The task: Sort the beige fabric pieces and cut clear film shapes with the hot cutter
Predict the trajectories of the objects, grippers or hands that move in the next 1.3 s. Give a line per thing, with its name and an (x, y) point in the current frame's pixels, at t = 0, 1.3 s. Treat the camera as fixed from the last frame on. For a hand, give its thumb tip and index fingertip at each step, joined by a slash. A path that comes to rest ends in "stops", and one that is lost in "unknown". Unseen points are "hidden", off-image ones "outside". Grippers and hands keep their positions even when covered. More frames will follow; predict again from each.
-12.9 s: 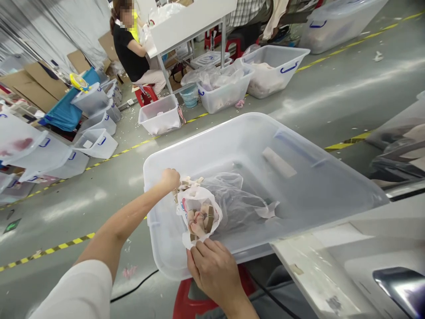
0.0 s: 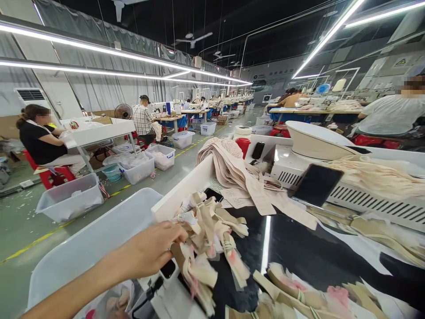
bundle of beige fabric pieces: (194, 266) (204, 247)
left hand: (170, 251)/(181, 247) (186, 266)/(199, 252)

